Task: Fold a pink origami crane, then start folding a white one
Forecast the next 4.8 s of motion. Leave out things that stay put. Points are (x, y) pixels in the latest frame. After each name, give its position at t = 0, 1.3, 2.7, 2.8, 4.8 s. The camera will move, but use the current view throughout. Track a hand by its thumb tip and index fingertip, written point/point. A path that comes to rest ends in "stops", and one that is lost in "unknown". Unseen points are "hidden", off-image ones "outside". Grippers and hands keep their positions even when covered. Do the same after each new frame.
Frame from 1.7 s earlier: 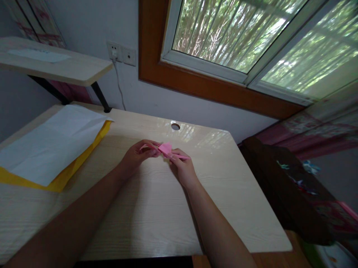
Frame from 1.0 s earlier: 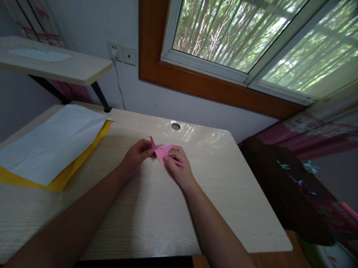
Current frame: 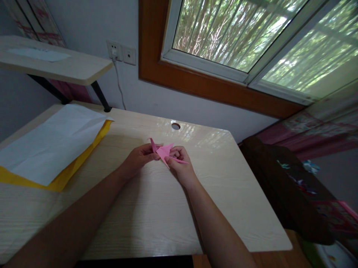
left hand: (160, 156)/(162, 147) (162, 156)/(160, 158) (161, 158)/(157, 165) (162, 158)/(159, 169) (162, 158)/(161, 167)
right hand: (166, 158)/(172, 152) (168, 155)/(168, 157) (164, 158)/(165, 169) (166, 157)/(168, 171) (170, 152)/(170, 166)

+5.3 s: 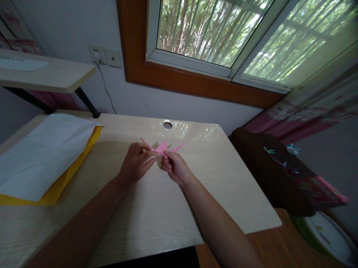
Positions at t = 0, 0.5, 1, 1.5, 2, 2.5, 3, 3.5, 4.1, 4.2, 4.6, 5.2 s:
pink origami crane: (161, 150) (158, 152) (156, 153) (156, 156) (156, 156) (155, 158) stops
left hand: (154, 158)/(157, 154) (151, 153)/(152, 152) (152, 155)/(154, 153) (153, 157)/(155, 155) (153, 157)/(155, 155) (153, 158)/(154, 158) stops
right hand: (164, 151)/(168, 164) (169, 148)/(170, 161) (161, 156)/(159, 152) (158, 158)/(157, 156) (158, 159)/(158, 158) stops

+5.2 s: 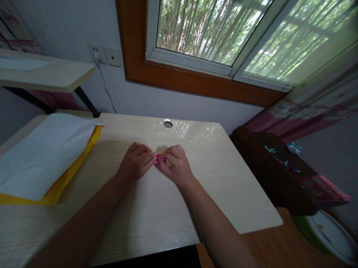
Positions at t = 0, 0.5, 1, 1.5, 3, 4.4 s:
left hand: (154, 158)/(155, 158) (154, 159)/(155, 160) (154, 160)/(155, 162) (153, 158)/(156, 157) (153, 157)/(155, 154) (149, 152)/(150, 153)
right hand: (159, 160)/(159, 158) (158, 161)/(158, 159) (158, 162)/(159, 162) (159, 161)/(161, 158) (166, 154)/(163, 154) (167, 153)/(164, 154)

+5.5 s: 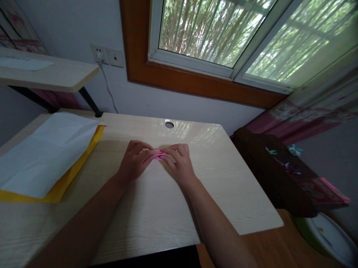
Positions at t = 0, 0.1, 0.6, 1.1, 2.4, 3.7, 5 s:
pink origami crane: (159, 155) (158, 153) (159, 157) (158, 159) (155, 155) (162, 145) (155, 146)
left hand: (153, 155)/(156, 154) (152, 154)/(155, 153) (155, 158)/(158, 156) (155, 159)/(157, 161) (151, 155)/(152, 156) (152, 156)/(154, 154) (149, 149)/(147, 143)
right hand: (164, 156)/(161, 151) (164, 155)/(163, 151) (162, 159)/(159, 156) (161, 161)/(158, 158) (168, 153)/(168, 153) (171, 147)/(170, 149) (165, 152)/(161, 154)

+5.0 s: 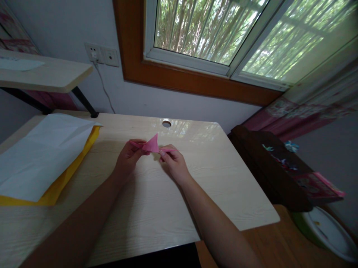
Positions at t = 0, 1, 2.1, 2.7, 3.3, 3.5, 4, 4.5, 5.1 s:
pink origami crane: (152, 146) (154, 151) (156, 155) (154, 153) (151, 153) (150, 152) (154, 160) stops
left hand: (146, 149)/(144, 143) (150, 152)/(148, 144) (152, 154)/(151, 150) (150, 155)/(150, 152) (148, 154)/(148, 153) (148, 153)/(148, 152) (152, 161)/(154, 159) (152, 159)/(151, 159) (151, 158)/(150, 158)
right hand: (161, 152)/(158, 154) (157, 156)/(157, 151) (160, 156)/(158, 154) (161, 153)/(160, 154) (166, 150)/(166, 147) (166, 151)/(166, 147) (159, 162)/(158, 162) stops

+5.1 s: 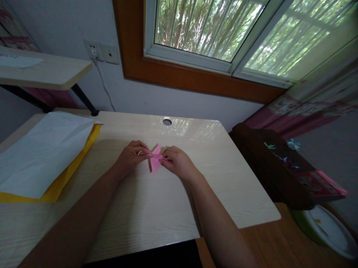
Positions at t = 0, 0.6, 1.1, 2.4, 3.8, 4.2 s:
pink origami crane: (156, 159) (153, 150) (157, 154) (151, 148) (153, 143) (153, 143)
left hand: (152, 155)/(151, 156) (147, 147)/(145, 148) (150, 154)/(147, 154) (147, 147)/(145, 145) (148, 151)/(145, 137) (146, 147)/(146, 143)
right hand: (161, 160)/(160, 161) (163, 151)/(163, 147) (162, 153)/(163, 154) (166, 148)/(167, 145) (169, 146)/(171, 145) (169, 146)/(170, 146)

